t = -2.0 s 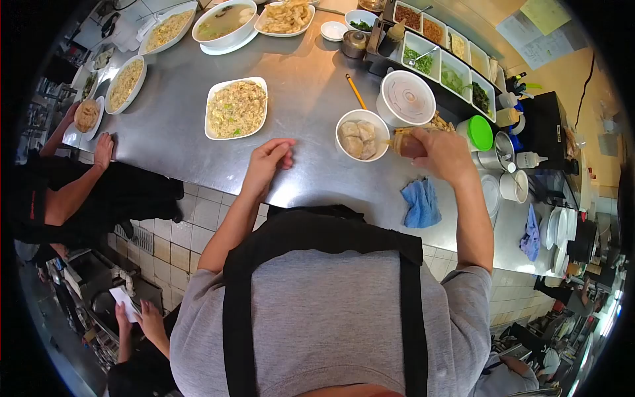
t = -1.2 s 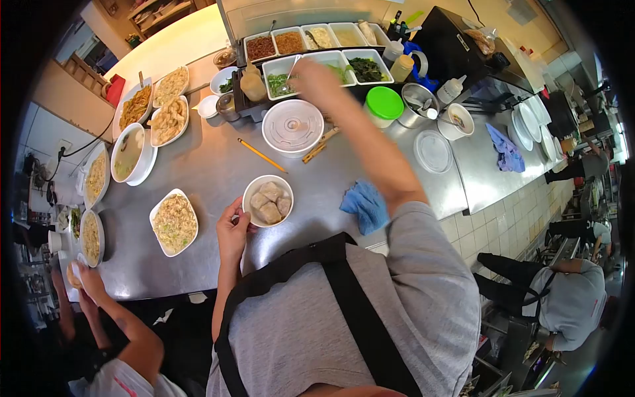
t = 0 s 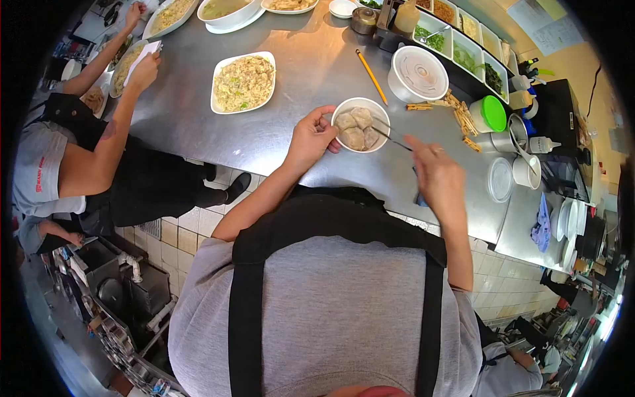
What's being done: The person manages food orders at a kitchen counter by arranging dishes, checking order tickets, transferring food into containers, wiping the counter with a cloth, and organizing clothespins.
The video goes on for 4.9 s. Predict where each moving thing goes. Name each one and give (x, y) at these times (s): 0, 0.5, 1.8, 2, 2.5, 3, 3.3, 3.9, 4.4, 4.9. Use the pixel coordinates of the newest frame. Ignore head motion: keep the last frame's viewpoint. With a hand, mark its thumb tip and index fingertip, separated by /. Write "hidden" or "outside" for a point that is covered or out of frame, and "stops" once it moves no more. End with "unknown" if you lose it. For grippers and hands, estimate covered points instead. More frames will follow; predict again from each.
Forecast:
metal tongs: (393, 138) (386, 126) (390, 132) (388, 123) (380, 128) (388, 135) (389, 129) (378, 134) (380, 133) (388, 131)
left hand: (338, 130)/(338, 112) (338, 130)/(339, 113) (337, 132)/(339, 114) (336, 123)/(335, 101) (337, 125)/(338, 108) (352, 129)/(365, 120) (340, 124)/(351, 108) (335, 129)/(339, 112) stops
right hand: (421, 159)/(412, 141) (407, 139)/(403, 128) (413, 148)/(407, 132) (409, 132)/(406, 122) (405, 140)/(393, 125) (412, 146)/(405, 132) (415, 134)/(407, 126) (397, 131)/(395, 128) (398, 134)/(394, 129) (408, 130)/(402, 122)

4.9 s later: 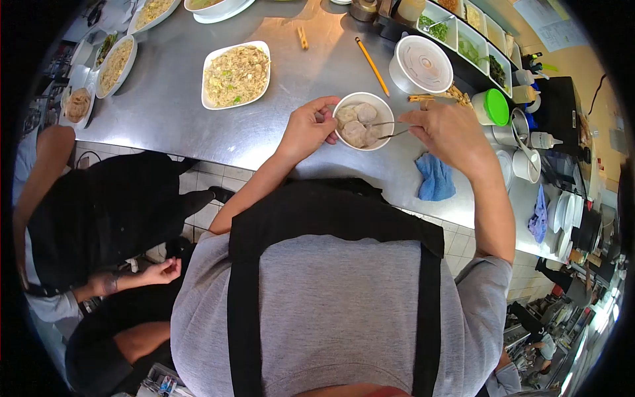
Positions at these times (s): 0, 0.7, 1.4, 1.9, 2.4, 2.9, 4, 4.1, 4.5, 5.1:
metal tongs: (394, 129) (384, 122) (437, 116) (443, 126) (394, 136) (396, 134) (377, 130) (377, 135) (360, 117) (367, 120)
left hand: (336, 122)/(339, 104) (336, 122)/(340, 104) (357, 134)/(363, 128) (368, 124)/(369, 117) (323, 119)/(322, 109) (358, 123)/(358, 115) (337, 116)/(342, 106) (336, 116)/(342, 106) (337, 116)/(342, 106) (335, 118)/(340, 98)
right hand: (416, 130)/(409, 120) (404, 113)/(396, 108) (459, 120)/(453, 108) (463, 133)/(458, 126) (412, 153)/(408, 135) (418, 148)/(411, 129) (398, 133)/(390, 122) (399, 137)/(392, 125) (378, 119)/(377, 111) (398, 125)/(388, 114)

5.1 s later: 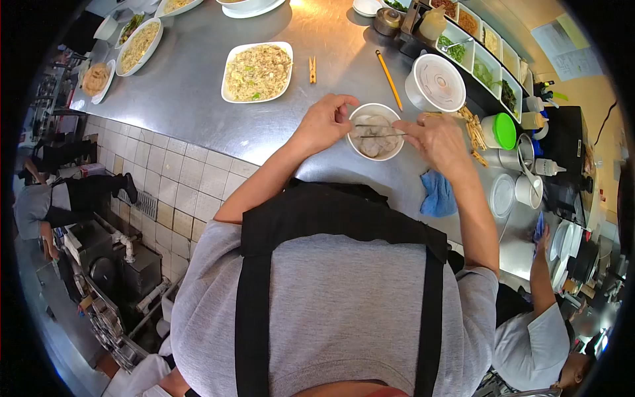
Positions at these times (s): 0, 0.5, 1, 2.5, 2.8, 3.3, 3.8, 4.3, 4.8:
metal tongs: (380, 130) (413, 138) (405, 139) hidden hidden hidden hidden hidden hidden
blue cloth: (438, 195) (438, 195) (438, 195) (446, 193) (450, 173) (458, 178) stops
clear round plastic lid: hidden hidden hidden hidden hidden hidden hidden (314, 188) (403, 145)
clear plastic bin of lids: hidden hidden hidden hidden hidden (332, 186) (301, 173) (298, 163) hidden
left hand: (349, 125)/(356, 107) (363, 127)/(364, 123) (356, 121)/(357, 109) (441, 192)/(442, 186) (366, 234)/(367, 230) (260, 226)/(260, 223) (291, 186)/(287, 183) (294, 179)/(293, 173) (287, 216)/(292, 204)
right hand: (408, 138)/(400, 126) (432, 149)/(430, 136) (420, 151)/(420, 139) (443, 195)/(451, 188) (450, 190)/(459, 185) (326, 164)/(325, 153) (300, 191)/(299, 185) (302, 190)/(301, 185) (417, 139)/(413, 139)

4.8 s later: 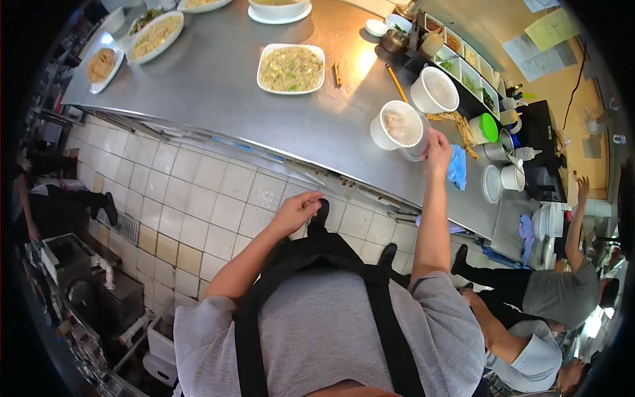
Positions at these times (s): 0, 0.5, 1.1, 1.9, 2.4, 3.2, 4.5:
white paper cup of meatballs: (398, 125) (402, 126) (399, 127) (374, 135) (458, 90) (453, 85) (453, 85)
clear round plastic lid: (416, 139) (409, 123) (403, 123) (377, 129) (462, 87) (459, 80) (459, 80)
yellow pencil: (397, 83) (397, 83) (397, 83) (397, 83) (397, 83) (397, 83) (398, 102)
wooden clothespin: (337, 75) (337, 75) (337, 75) (337, 75) (337, 75) (337, 75) (398, 103)
left hand: (319, 206)/(321, 196) (410, 135)/(404, 102) (416, 144)/(404, 101) (368, 127)/(373, 118) (459, 86)/(459, 77) (410, 114)/(407, 101) (361, 141)/(365, 129)
right hand: (432, 129)/(427, 131) (422, 115)/(420, 117) (411, 108)/(405, 105) (397, 143)/(397, 134) (481, 106)/(476, 98) (473, 129)/(464, 133) (405, 111)/(411, 98)

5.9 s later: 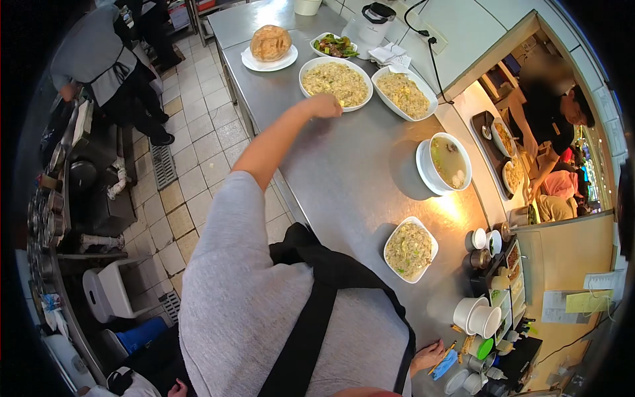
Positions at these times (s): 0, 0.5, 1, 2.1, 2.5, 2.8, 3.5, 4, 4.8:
white soup bowl on a saucer: (446, 163) (446, 163) (446, 163) (446, 163) (446, 163) (446, 163) (452, 164) (473, 170) (493, 185)
left hand: (341, 106)/(335, 108) (334, 118)/(333, 105) (251, 251)/(247, 243) (397, 43)/(397, 39) (412, 56)/(407, 48) (422, 152)/(417, 153) (439, 164)/(431, 168) (462, 167)/(454, 172) (486, 186)/(477, 188)
right hand: (438, 344)/(443, 342) (541, 255)/(547, 246) (607, 207)/(615, 205) (402, 304)/(416, 301) (404, 303)/(417, 300) (407, 305)/(420, 299) stops

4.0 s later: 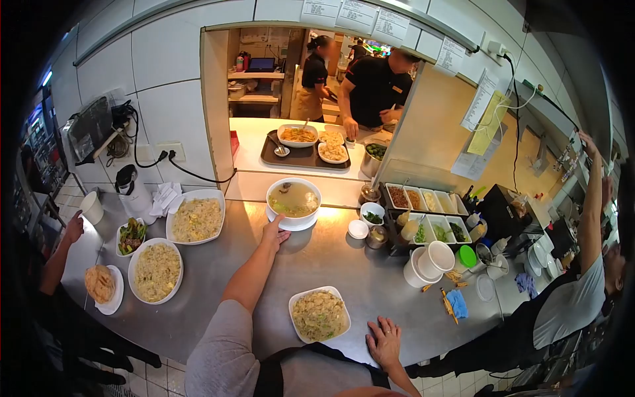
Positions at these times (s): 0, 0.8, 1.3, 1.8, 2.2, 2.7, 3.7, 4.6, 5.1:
metal tongs: hidden hidden hidden hidden hidden hidden (493, 268) (436, 330) (441, 315)
white soup bowl on a saucer: (294, 201) (321, 185) (318, 195) stops
square dish of fried rice: (319, 315) (319, 315) (319, 315) (321, 312) (338, 301) (349, 292) stops
dish of beef and green vegetables: (131, 236) (131, 236) (130, 236) (129, 237) (130, 238) (129, 246) (411, 326) (417, 331) (419, 332)
left hand: (283, 215)/(284, 222) (315, 197)/(313, 204) (247, 287)/(248, 283) (120, 257)/(120, 257) (118, 239)/(118, 240) (116, 268)/(119, 269) (381, 338)/(381, 328) (383, 328)/(379, 321) (373, 329)/(372, 321)
right hand: (369, 337)/(371, 325) (368, 337)/(371, 324) (366, 325)/(361, 318) (343, 323)/(340, 315) (357, 317)/(359, 307) (478, 283)/(478, 283) (499, 274)/(498, 268) (454, 326)/(450, 322) (454, 314)/(449, 310)

